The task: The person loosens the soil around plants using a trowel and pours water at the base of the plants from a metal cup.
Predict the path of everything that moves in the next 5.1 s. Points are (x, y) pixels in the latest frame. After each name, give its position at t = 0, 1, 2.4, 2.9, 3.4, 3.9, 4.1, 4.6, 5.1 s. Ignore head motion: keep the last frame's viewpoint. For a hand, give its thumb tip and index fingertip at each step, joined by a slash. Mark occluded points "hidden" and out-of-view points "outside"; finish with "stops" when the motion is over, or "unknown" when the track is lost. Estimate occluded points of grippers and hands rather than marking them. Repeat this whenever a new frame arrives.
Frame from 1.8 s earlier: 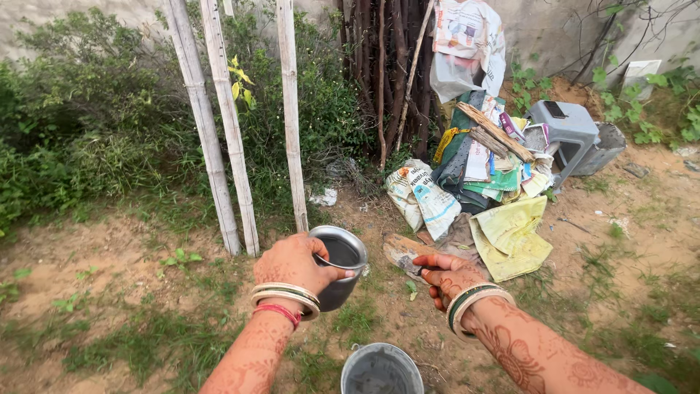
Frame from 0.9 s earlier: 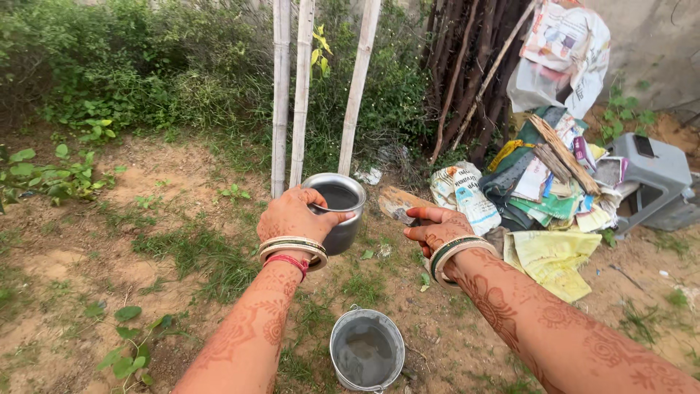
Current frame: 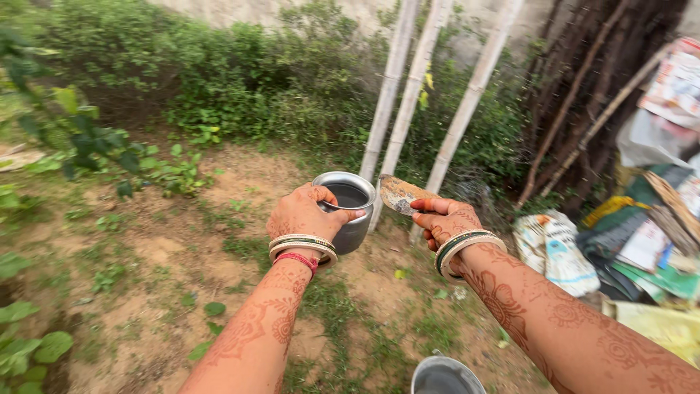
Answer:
small round metal cup: (345, 210) (210, 128) (216, 91) (228, 81) (221, 82) (216, 89) (217, 90) (222, 84) (240, 87)
rusty hand trowel: (406, 198) (285, 119) (265, 90) (270, 81) (263, 81) (257, 90) (259, 94) (267, 86) (297, 89)
left hand: (361, 216)/(332, 209) (223, 128)/(196, 129) (226, 92)/(207, 90) (236, 83)/(218, 81) (228, 82)/(210, 80) (222, 92)/(208, 90) (221, 92)/(208, 88) (228, 88)/(216, 84) (245, 91)/(235, 87)
right hand: (415, 217)/(412, 209) (303, 122)/(297, 121) (279, 87)/(275, 88) (281, 77)/(278, 79) (273, 77)/(270, 79) (267, 87)/(265, 89) (268, 91)/(266, 92) (278, 86)/(276, 85) (304, 92)/(304, 89)

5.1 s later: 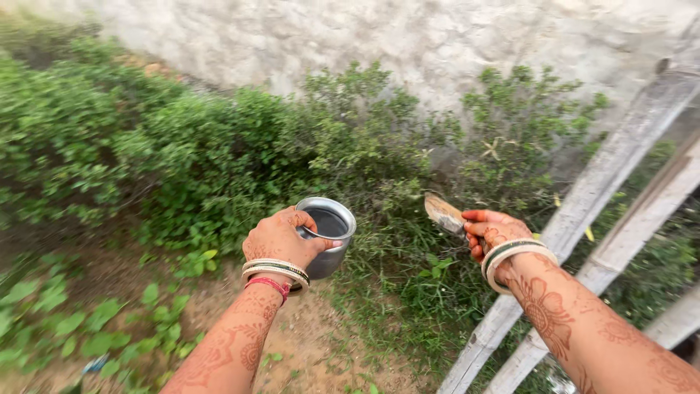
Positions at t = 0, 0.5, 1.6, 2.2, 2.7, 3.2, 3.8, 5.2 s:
small round metal cup: (325, 234) (366, 216) (369, 276) (369, 330) (371, 345) (371, 355) (370, 358) (363, 364)
rusty hand trowel: (447, 217) (475, 239) (476, 330) (449, 392) outside outside outside outside
left hand: (336, 246)/(311, 233) (372, 231)/(353, 218) (370, 292)/(357, 278) (371, 343)/(362, 331) (373, 357)/(361, 346) (371, 367)/(362, 355) (370, 372)/(360, 359) (365, 376)/(355, 365)
right hand: (466, 225)/(464, 217) (497, 247)/(495, 241) (496, 335)/(490, 337) outside outside outside outside outside

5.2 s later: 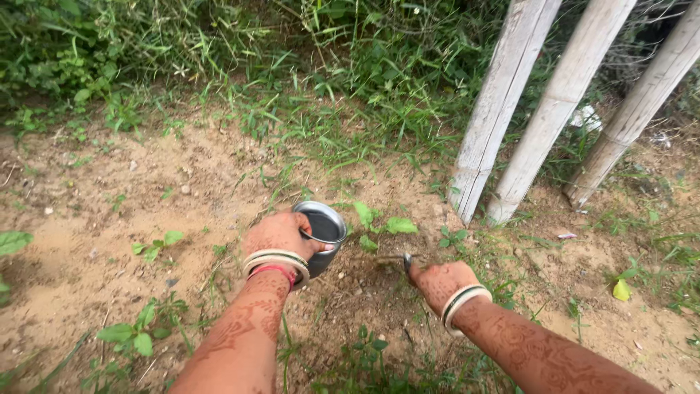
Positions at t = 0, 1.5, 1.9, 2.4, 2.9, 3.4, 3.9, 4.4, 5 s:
rusty hand trowel: (398, 260) (378, 266) (378, 264) (381, 241) (389, 261) (382, 267) (383, 261) (408, 230) (447, 224)
left hand: (325, 250)/(305, 240) (319, 248)/(297, 237) (318, 251)/(297, 240) (313, 253)/(293, 242) (322, 250)/(298, 237) (319, 258)/(301, 245) (316, 263)/(298, 250) (315, 257)/(295, 246) (337, 253)/(318, 238)
right hand: (435, 286)/(418, 262) (408, 292)/(401, 274) (414, 294)/(398, 273) (409, 280)/(410, 269) (432, 288)/(426, 278) (412, 292)/(412, 283) (417, 290)/(413, 273) (416, 272)/(423, 246) (433, 240)/(441, 250)

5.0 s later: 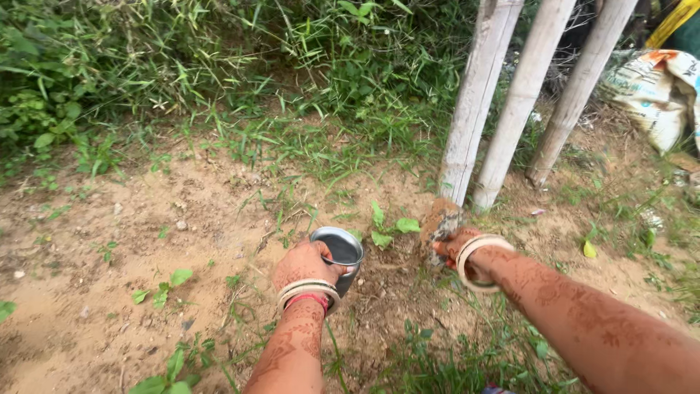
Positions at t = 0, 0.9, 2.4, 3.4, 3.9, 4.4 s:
small round metal cup: (336, 257) (329, 261) (329, 244) (313, 263) (320, 253) (319, 260)
rusty hand trowel: (442, 227) (419, 239) (395, 256) (385, 272) (384, 244) (380, 268)
left hand: (350, 271)/(328, 260) (338, 279)/(316, 270) (342, 262)/(319, 253) (327, 280)/(305, 274) (335, 269)/(308, 260) (331, 275)/(308, 267)
right hand: (432, 244)/(439, 252) (408, 259)/(418, 268) (425, 284)/(427, 273) (410, 303)/(411, 290) (405, 276)/(405, 261) (416, 287)/(401, 278)

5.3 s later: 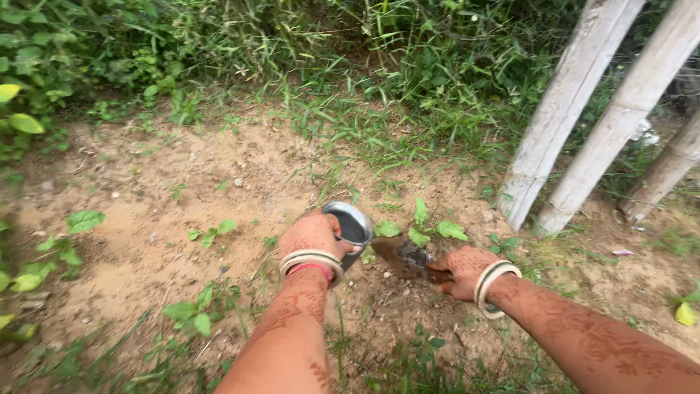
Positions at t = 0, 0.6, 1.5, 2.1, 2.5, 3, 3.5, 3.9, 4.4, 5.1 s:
small round metal cup: (346, 232) (343, 241) (346, 242) (357, 232) (368, 229) (391, 201) (397, 214) (406, 211) (423, 205) (417, 206)
rusty hand trowel: (407, 258) (402, 272) (403, 257) (440, 232) (469, 202) (481, 190) (474, 178) (476, 181) (480, 185) (478, 187)
left hand: (357, 252)/(336, 239) (352, 261)/(332, 247) (356, 264)/(335, 246) (367, 253)/(346, 237) (379, 247)/(356, 231) (406, 219)/(379, 205) (407, 238)/(380, 213) (417, 232)/(385, 206) (433, 229)/(404, 204) (425, 229)/(402, 203)
right hand: (442, 291)/(433, 273) (439, 303)/(433, 294) (427, 289)/(423, 280) (468, 265)/(462, 239) (492, 237)/(492, 216) (496, 224)/(501, 204) (485, 215)/(490, 197) (486, 217)/(491, 198) (493, 220)/(497, 201) (490, 222)/(493, 203)

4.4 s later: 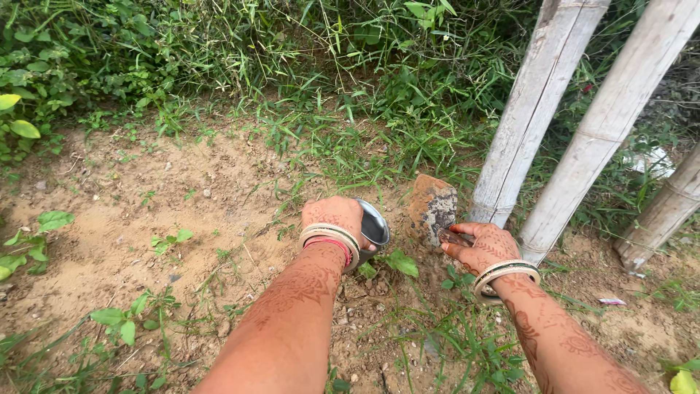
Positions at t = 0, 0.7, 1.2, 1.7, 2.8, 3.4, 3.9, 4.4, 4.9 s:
left hand: (372, 254)/(349, 227) (365, 254)/(346, 225) (364, 256)/(344, 228) (365, 255)/(346, 226) (365, 244)/(345, 215) (366, 254)/(346, 224) (363, 250)/(349, 217) (352, 246)/(338, 213) (368, 245)/(352, 215)

